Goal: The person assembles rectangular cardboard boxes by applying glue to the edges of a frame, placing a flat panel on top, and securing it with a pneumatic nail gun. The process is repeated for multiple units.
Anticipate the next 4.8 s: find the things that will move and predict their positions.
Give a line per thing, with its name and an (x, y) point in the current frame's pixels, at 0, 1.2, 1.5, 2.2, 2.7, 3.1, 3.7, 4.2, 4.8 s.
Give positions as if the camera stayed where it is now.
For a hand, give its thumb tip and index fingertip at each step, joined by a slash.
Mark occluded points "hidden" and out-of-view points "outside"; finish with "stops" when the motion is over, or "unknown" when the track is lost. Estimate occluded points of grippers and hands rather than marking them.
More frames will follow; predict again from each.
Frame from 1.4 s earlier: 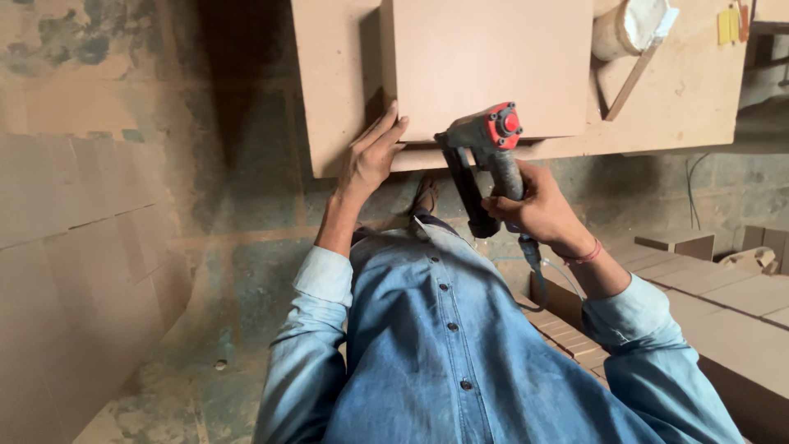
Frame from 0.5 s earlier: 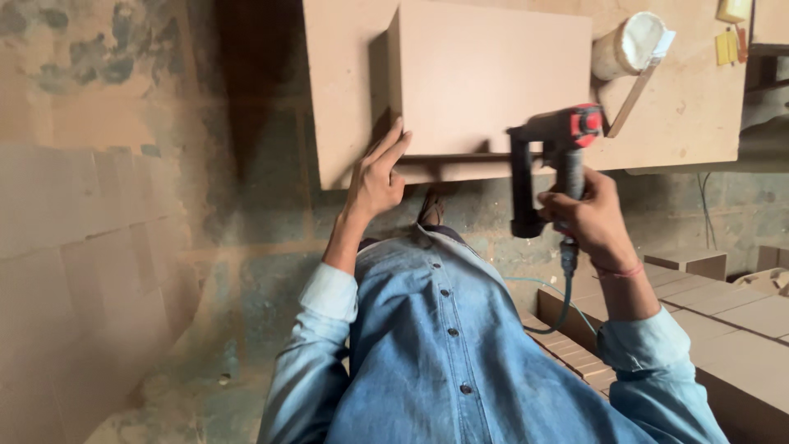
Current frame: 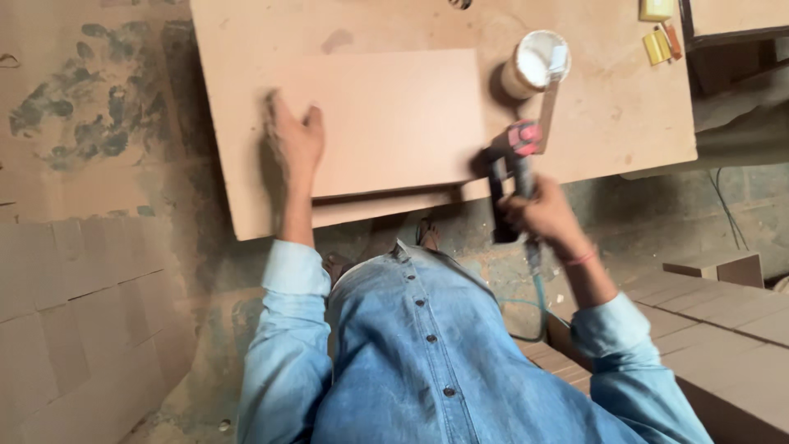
cardboard box: (382, 121) (350, 112) (346, 114) (371, 123) (385, 127) (396, 127) (402, 125) (369, 126) (334, 104)
red and grey pneumatic nail gun: (514, 173) (543, 76) (533, 80) (518, 113) (512, 141) (507, 152) (496, 171) (535, 125) (543, 144)
left hand: (316, 108)/(276, 87) (466, 120)/(460, 77) (466, 122)/(459, 77) (451, 171)/(443, 153) (450, 194)/(434, 184) (450, 196)/(435, 183) (451, 205)/(434, 182) (398, 223)/(386, 211) (272, 77)/(214, 57)
right hand: (504, 201)/(511, 194) (555, 104)/(558, 95) (551, 107)/(553, 98) (542, 139)/(527, 122) (538, 165)/(518, 147) (532, 177)/(517, 162) (518, 197)/(511, 182) (543, 158)/(538, 144) (542, 171)/(542, 163)

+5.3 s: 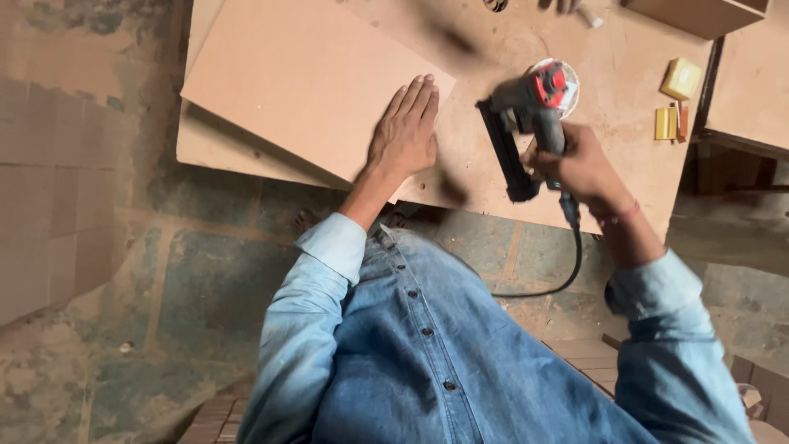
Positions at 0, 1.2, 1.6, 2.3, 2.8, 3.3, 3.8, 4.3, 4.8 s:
cardboard box: (314, 92) (330, 82) (335, 89) (343, 97) (348, 97) (348, 87) (387, 77) (385, 84) (385, 86)
red and grey pneumatic nail gun: (533, 123) (492, 108) (480, 130) (464, 159) (455, 171) (515, 160) (543, 164) (520, 167) (519, 168)
left hand: (435, 137)/(433, 89) (425, 151)/(419, 123) (416, 166)/(411, 139) (406, 188)/(401, 153) (389, 193)/(390, 147) (297, 125)/(267, 75) (411, 159)/(392, 132) (439, 146)/(448, 135) (441, 149)/(449, 138)
right hand: (528, 160)/(525, 140) (510, 144)/(511, 131) (498, 166)/(494, 142) (484, 191)/(481, 175) (473, 205)/(473, 189) (512, 190)/(512, 174) (531, 189)/(532, 176) (509, 191)/(515, 179) (506, 194)/(513, 179)

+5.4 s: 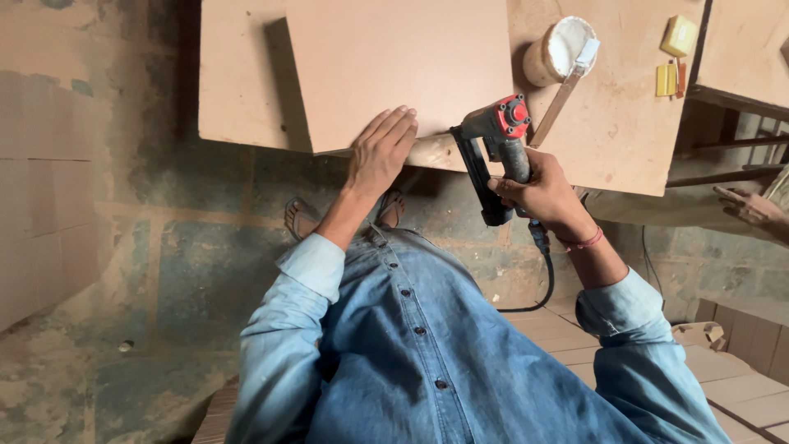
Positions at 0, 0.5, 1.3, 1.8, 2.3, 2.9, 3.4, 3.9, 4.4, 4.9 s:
cardboard box: (401, 64) (400, 68) (384, 73) (369, 72) (367, 74) (393, 73) (401, 103) (424, 48) (376, 92) (339, 76)
red and grey pneumatic nail gun: (497, 150) (466, 154) (427, 165) (375, 173) (375, 178) (464, 184) (604, 163) (614, 122) stops
glue brush with wooden handle: (565, 92) (565, 92) (565, 92) (565, 92) (565, 92) (565, 92) (565, 92) (565, 92) (541, 118) (496, 112)
left hand: (409, 134)/(413, 122) (372, 141)/(371, 125) (328, 157)/(323, 130) (293, 164)/(307, 136) (295, 176)/(306, 137) (320, 107)/(277, 67) (345, 178)/(324, 161) (361, 171)/(299, 92) (274, 96)/(258, 93) (237, 52)/(204, 11)
right hand: (492, 183)/(494, 165) (457, 191)/(463, 179) (411, 202)/(417, 187) (356, 214)/(360, 188) (349, 218)/(355, 196) (444, 212)/(449, 200) (616, 159)/(608, 157) (578, 98)/(590, 83) (540, 131)/(534, 128) (488, 126)/(487, 97)

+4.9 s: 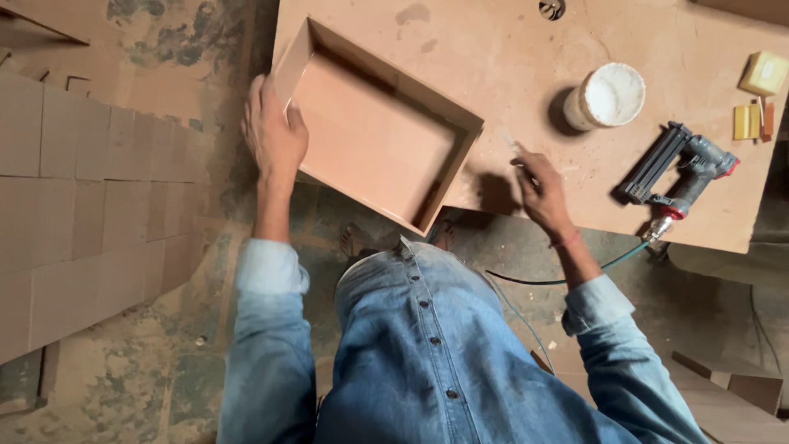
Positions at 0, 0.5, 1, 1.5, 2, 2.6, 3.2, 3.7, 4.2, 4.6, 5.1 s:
cardboard box: (376, 126) (368, 125) (371, 131) (422, 115) (417, 123) (419, 126) (365, 116) (371, 125) stops
glue brush with wooden handle: (523, 160) (483, 216) (462, 248) (540, 178) (518, 182) (367, 245) (506, 193) (484, 146) (504, 125) (513, 176) (522, 163)
left hand: (292, 108)/(269, 79) (299, 146)/(282, 126) (340, 194)/(309, 156) (425, 190)/(412, 187) (330, 164)/(338, 146) (323, 170)/(328, 139) (451, 157)/(455, 148) (378, 200)/(350, 182) (378, 201)/(357, 177) stops
right hand: (517, 172)/(516, 145) (505, 229)/(479, 199) (484, 265)/(451, 240) (528, 201)/(548, 175) (501, 206)/(519, 179) (373, 263)/(368, 238) (504, 211)/(501, 189) (490, 173)/(485, 132) (509, 134)/(502, 143) (519, 179)/(509, 177) (519, 169)/(514, 148)

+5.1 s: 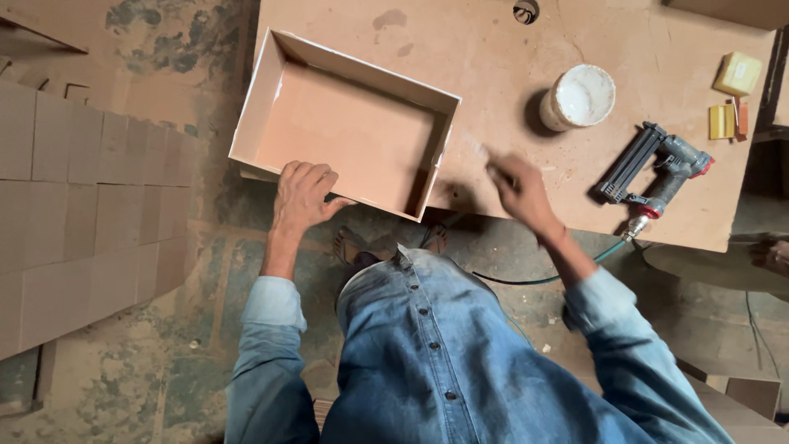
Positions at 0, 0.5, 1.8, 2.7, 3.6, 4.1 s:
cardboard box: (346, 125) (345, 127) (344, 125) (353, 118) (405, 89) (405, 89)
glue brush with wooden handle: (493, 166) (497, 137) (601, 119) (602, 130) (495, 166) (374, 218)
left hand: (351, 203)/(334, 179) (350, 205)/(333, 180) (329, 208)/(333, 202) (368, 187)/(357, 157) (292, 197)/(286, 198) (309, 179)/(302, 183)
right hand: (491, 172)/(485, 151) (503, 154)/(494, 127) (601, 131)/(592, 115) (604, 141)/(594, 140) (490, 182)/(498, 156) (396, 236)/(378, 204)

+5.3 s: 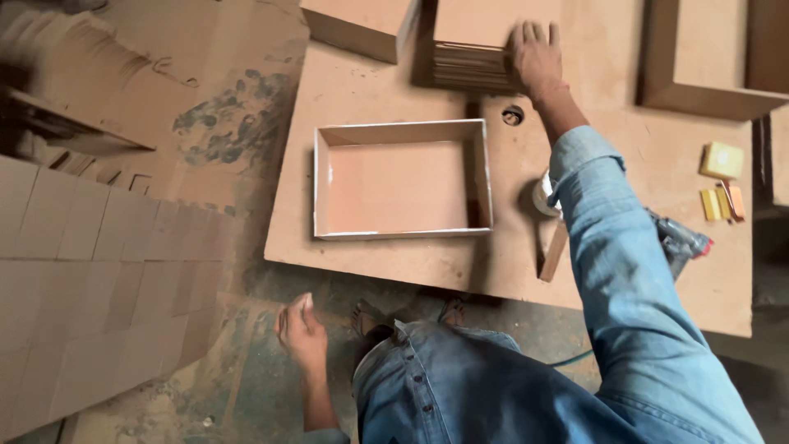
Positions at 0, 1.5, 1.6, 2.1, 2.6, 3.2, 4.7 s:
cardboard box: (402, 179) (404, 239) (408, 240) (419, 240) (408, 246) (389, 277) (359, 265)
red and grey pneumatic nail gun: (678, 242) (678, 242) (678, 242) (678, 242) (678, 242) (678, 242) (628, 243)
flat cardboard panel: (487, 20) (397, 163) (396, 165) (403, 180) (401, 185) (391, 215) (356, 200)
left hand: (307, 300)/(305, 297) (349, 240)/(297, 188) (350, 242)/(305, 192) (356, 243)/(323, 198) (343, 248)/(316, 213) (322, 270)/(305, 244) (281, 258)/(265, 235)
right hand: (501, 40)/outside (494, 171)/(494, 164) (492, 175)/(489, 166) (483, 185)/(487, 181) (490, 214)/(495, 212) (474, 283)/(482, 262) (612, 244)/(643, 255)

